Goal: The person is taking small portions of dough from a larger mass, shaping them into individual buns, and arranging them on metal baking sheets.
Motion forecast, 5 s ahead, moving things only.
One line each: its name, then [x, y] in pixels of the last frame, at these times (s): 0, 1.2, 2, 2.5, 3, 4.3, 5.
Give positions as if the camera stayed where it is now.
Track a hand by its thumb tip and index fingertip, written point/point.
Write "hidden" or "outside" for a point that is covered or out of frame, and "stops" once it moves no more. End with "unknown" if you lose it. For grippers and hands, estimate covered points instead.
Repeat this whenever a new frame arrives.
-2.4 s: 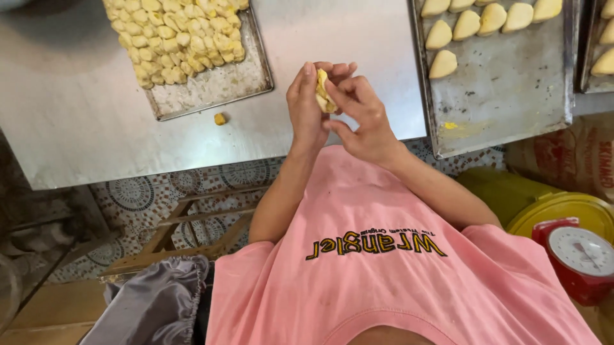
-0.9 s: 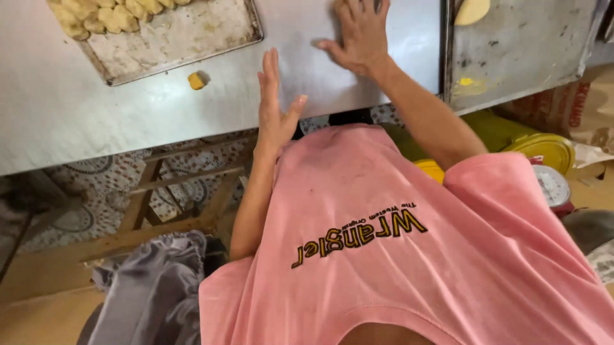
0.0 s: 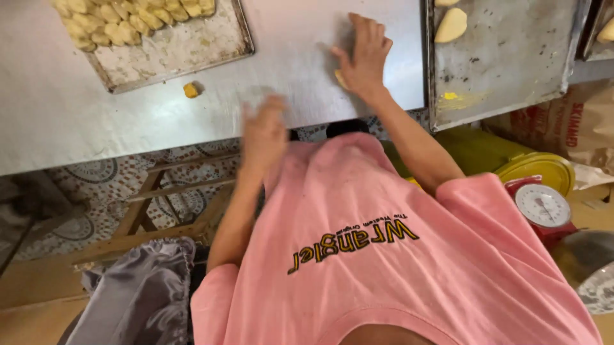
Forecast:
pale filled dough bun: [342, 78] [483, 13] stops
small yellow dough scrap: [191, 90] outside outside outside outside hidden hidden
yellow dough log: hidden hidden outside outside outside [314, 20] [315, 51]
left hand: [271, 124]/[283, 108] outside outside outside outside [325, 26]/[306, 7] [332, 34]/[323, 38]
right hand: [328, 52]/[346, 19] [198, 16]/[195, 2] outside outside outside [316, 48]/[331, 10] [336, 49]/[340, 39]

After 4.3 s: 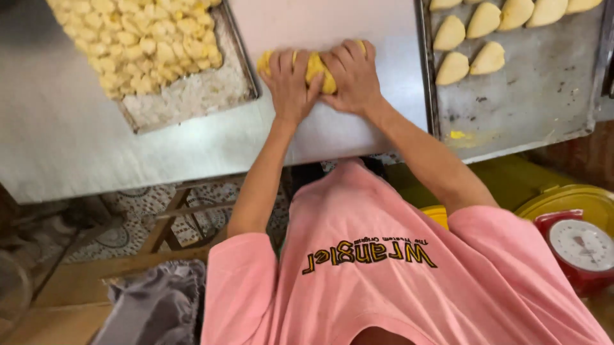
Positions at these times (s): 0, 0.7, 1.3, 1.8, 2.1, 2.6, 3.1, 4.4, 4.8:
yellow dough log: [315, 67] [317, 95] [326, 126] [326, 127] [325, 128] [210, 135] [204, 136] stops
yellow filling ball: hidden hidden hidden hidden hidden hidden hidden [318, 129] [379, 141]
left hand: [323, 75]/[306, 58] [330, 82]/[323, 85] [332, 130]/[325, 112] unknown
right hand: [313, 97]/[327, 62] [335, 95]/[337, 86] [331, 138]/[331, 117] unknown

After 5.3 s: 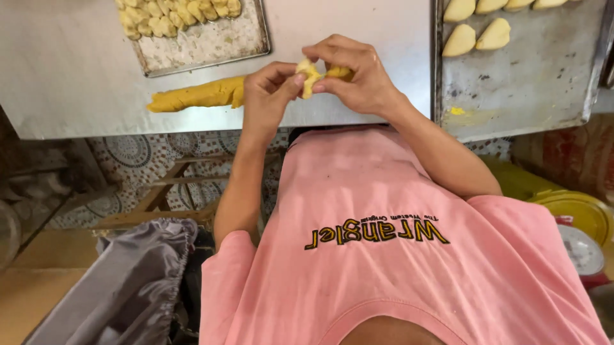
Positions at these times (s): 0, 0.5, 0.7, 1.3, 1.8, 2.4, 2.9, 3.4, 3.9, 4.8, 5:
yellow filling ball: [339, 73] [321, 102] [338, 107] [339, 64] [319, 71] [321, 68] [298, 64] hidden hidden hidden hidden
pale filled dough bun: [308, 77] [284, 100] [307, 107] [312, 66] [310, 64] [316, 63] [292, 63] [356, 69] [394, 80] [365, 60] [355, 53]
left hand: [303, 76]/[305, 74] [295, 104]/[293, 101] [312, 109]/[312, 103] [317, 67]/[314, 65] [321, 79]/[315, 58] [314, 67]/[310, 53] [297, 76]/[282, 31] [342, 47]/[357, 43] [396, 81]/[394, 49] [383, 94]/[358, 61] [363, 91]/[339, 56]
right hand: [308, 86]/[304, 57] [296, 105]/[295, 92] [315, 105]/[313, 98] [333, 79]/[335, 52] [320, 79]/[320, 43] [316, 68]/[319, 48] [306, 66]/[312, 55] [350, 88]/[351, 60] [381, 91]/[384, 66] [357, 92]/[367, 54] [361, 75]/[365, 47]

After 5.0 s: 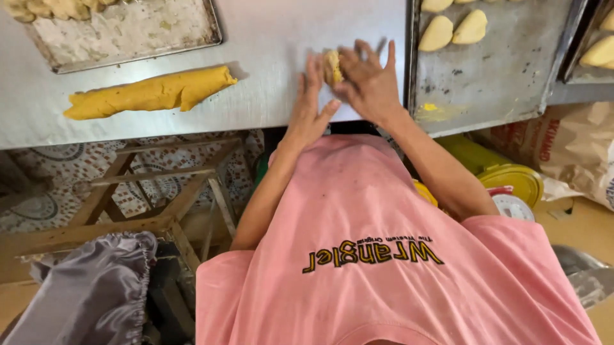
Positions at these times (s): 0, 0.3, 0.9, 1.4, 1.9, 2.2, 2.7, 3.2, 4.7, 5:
pale filled dough bun: [333, 67] [333, 70] [332, 75] [360, 77] [386, 79] [484, 36] [501, 21] [500, 27] stops
yellow filling ball: hidden hidden hidden hidden hidden hidden hidden hidden [253, 66] [254, 89]
left hand: [340, 104]/[312, 62] [292, 108]/[256, 63] [312, 109]/[325, 69] [233, 124]/[249, 115] [349, 93]/[367, 85] [466, 85]/[490, 42] [300, 75]/[301, 61] [225, 97]/[209, 78] outside outside
right hand: [336, 83]/[340, 51] [282, 47]/[303, 6] [341, 76]/[342, 77] [308, 64]/[330, 17] [391, 95]/[406, 76] [498, 44]/[514, 28] [500, 33]/[502, 19] [213, 91]/[210, 71] [255, 30]/[243, 49] [249, 57]/[249, 72]

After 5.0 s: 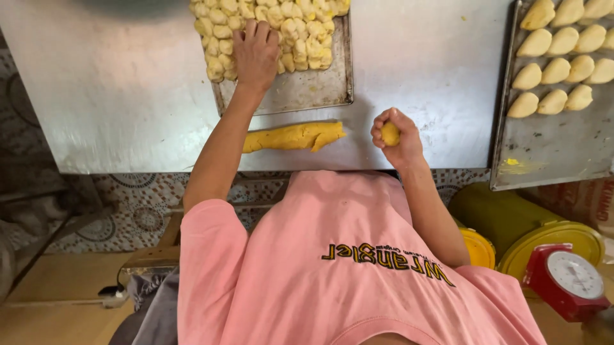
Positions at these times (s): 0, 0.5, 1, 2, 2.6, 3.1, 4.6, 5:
yellow filling ball: [390, 133] [398, 151] [473, 140] [446, 150] [469, 135] [482, 140] hidden hidden
pale filled dough bun: hidden [298, 52] [450, 141] [454, 143] [479, 136] [501, 144] hidden [429, 129]
left hand: [271, 37]/[273, 37] [296, 56]/[293, 56] [450, 145]/[440, 134] [444, 144]/[441, 135] [461, 134]/[467, 121] [513, 136]/[517, 126] [387, 153]/[363, 125] [399, 150]/[404, 125]
right hand: [392, 110]/[387, 121] [383, 142]/[385, 140] [443, 142]/[452, 134] [447, 146]/[452, 128] [467, 141]/[481, 121] [482, 153]/[495, 138] [405, 117]/[419, 82] [411, 92]/[417, 75]

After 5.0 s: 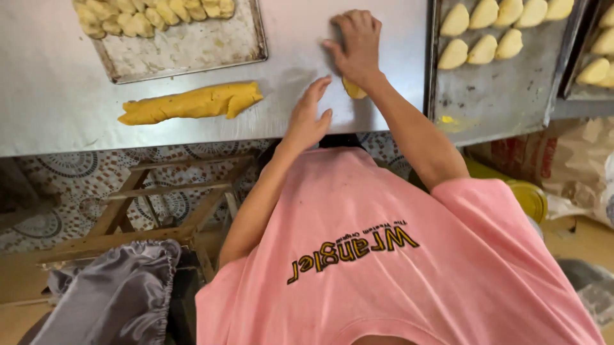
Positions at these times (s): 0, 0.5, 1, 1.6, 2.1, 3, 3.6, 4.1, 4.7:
yellow dough log: [191, 103] [191, 103] [191, 103] [191, 103] [191, 103] [185, 102] [184, 91] [184, 101] [184, 101]
pale filled dough bun: [353, 87] [362, 87] [359, 94] [532, 55] [540, 48] stops
short yellow dough piece: hidden hidden hidden hidden hidden [289, 91] [321, 66] [328, 84] [335, 106]
left hand: [327, 113]/[330, 85] [343, 129]/[354, 121] [302, 119]/[316, 107] [325, 132]/[329, 121] [252, 129]/[254, 117] [245, 105]/[233, 92] [245, 102]/[235, 79] [238, 111]/[240, 103] [334, 115]/[338, 96]
right hand: [329, 43]/[339, 25] [364, 87]/[367, 79] [357, 106]/[366, 87] [531, 55]/[542, 39] [506, 61]/[543, 33] [279, 90]/[286, 78] [307, 61]/[324, 64] unknown

